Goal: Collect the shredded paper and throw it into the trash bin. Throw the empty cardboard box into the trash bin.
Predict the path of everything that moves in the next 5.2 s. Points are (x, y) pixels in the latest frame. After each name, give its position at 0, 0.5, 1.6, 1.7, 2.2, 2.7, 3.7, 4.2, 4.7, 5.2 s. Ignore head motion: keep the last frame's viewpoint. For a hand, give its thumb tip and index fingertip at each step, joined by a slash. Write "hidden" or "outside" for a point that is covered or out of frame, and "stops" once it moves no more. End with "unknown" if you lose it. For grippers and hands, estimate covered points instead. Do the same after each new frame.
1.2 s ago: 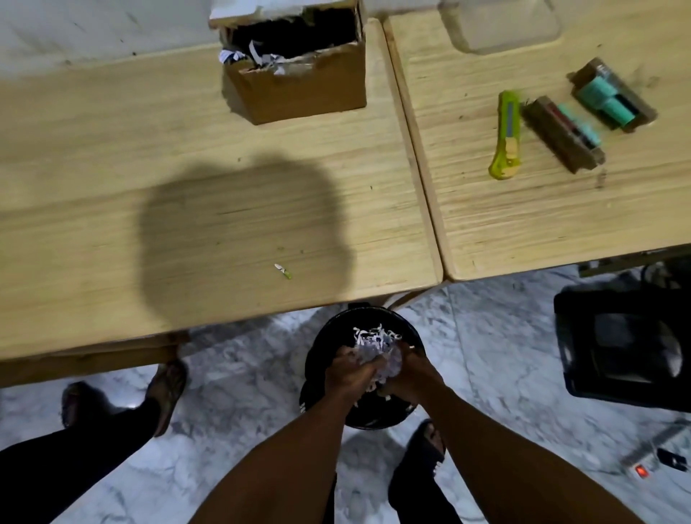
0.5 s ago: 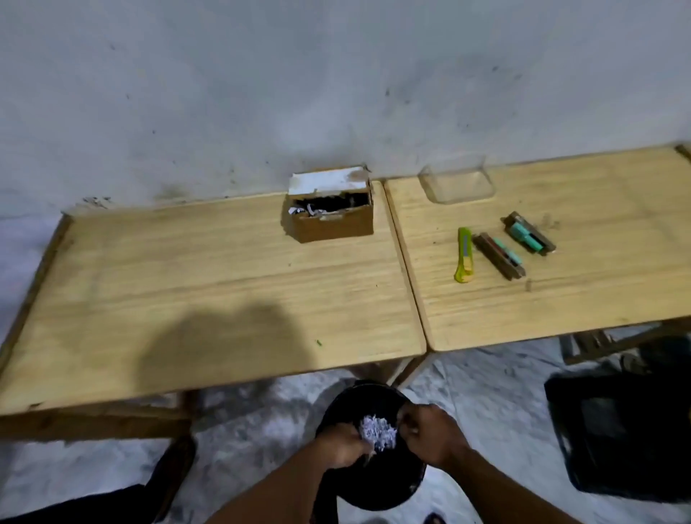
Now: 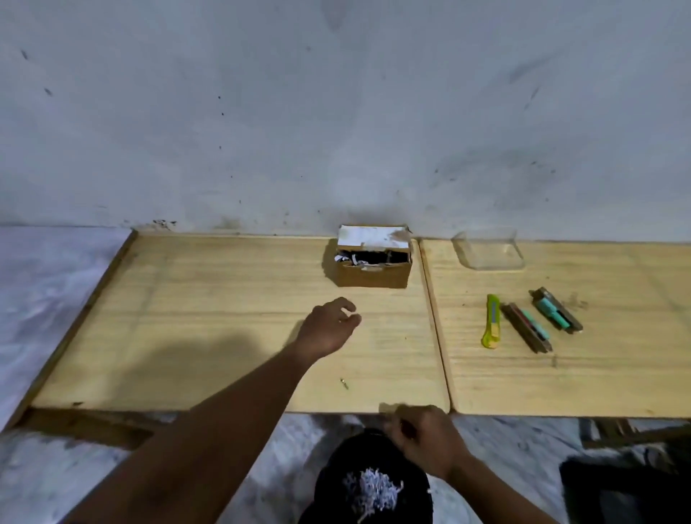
brown cardboard box with white flap: (374, 258) (374, 258) (374, 258) (374, 258) (374, 258) (374, 258) (369, 251) (382, 248) (412, 380) outside
left hand: (359, 316)/(356, 313) (328, 331)/(314, 304) (348, 361)/(329, 331) (354, 367)/(341, 335) (358, 367)/(347, 338) (344, 293)/(339, 299) (363, 227)/(341, 224) (372, 221)/(348, 211) (404, 348)/(372, 326) (393, 503)/(365, 481)
right hand: (390, 423)/(395, 429) (340, 386)/(335, 365) (398, 507)/(387, 490) outside/(393, 504) (401, 484)/(397, 471) (405, 327)/(403, 323) (373, 231)/(402, 219) (387, 227)/(425, 215) (423, 362)/(473, 339) (411, 513)/(450, 485)

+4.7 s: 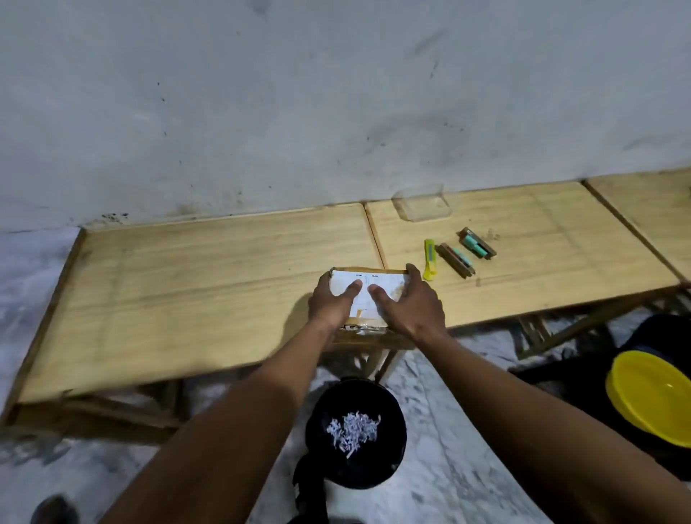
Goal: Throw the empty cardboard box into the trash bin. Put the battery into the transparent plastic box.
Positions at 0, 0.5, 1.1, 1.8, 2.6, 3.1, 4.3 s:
brown cardboard box with white flap: (368, 305) (377, 433) (362, 417) hidden hidden hidden hidden
brown pack of red and teal batteries: (456, 259) (456, 259) (456, 259) (456, 259) (455, 247) (455, 223) (418, 202)
brown pack of teal batteries: (476, 243) (476, 243) (476, 243) (476, 243) (463, 241) (460, 218) (421, 197)
left hand: (358, 278)/(331, 269) (369, 409)/(346, 402) (351, 402)/(334, 397) (402, 283)/(396, 295) (377, 246)/(360, 230) (378, 224)/(363, 216) (403, 191)/(396, 186)
right hand: (373, 283)/(410, 264) (383, 411)/(411, 387) (374, 408)/(390, 388) (418, 290)/(414, 287) (448, 254)/(462, 229) (454, 231)/(456, 209) (422, 202)/(415, 186)

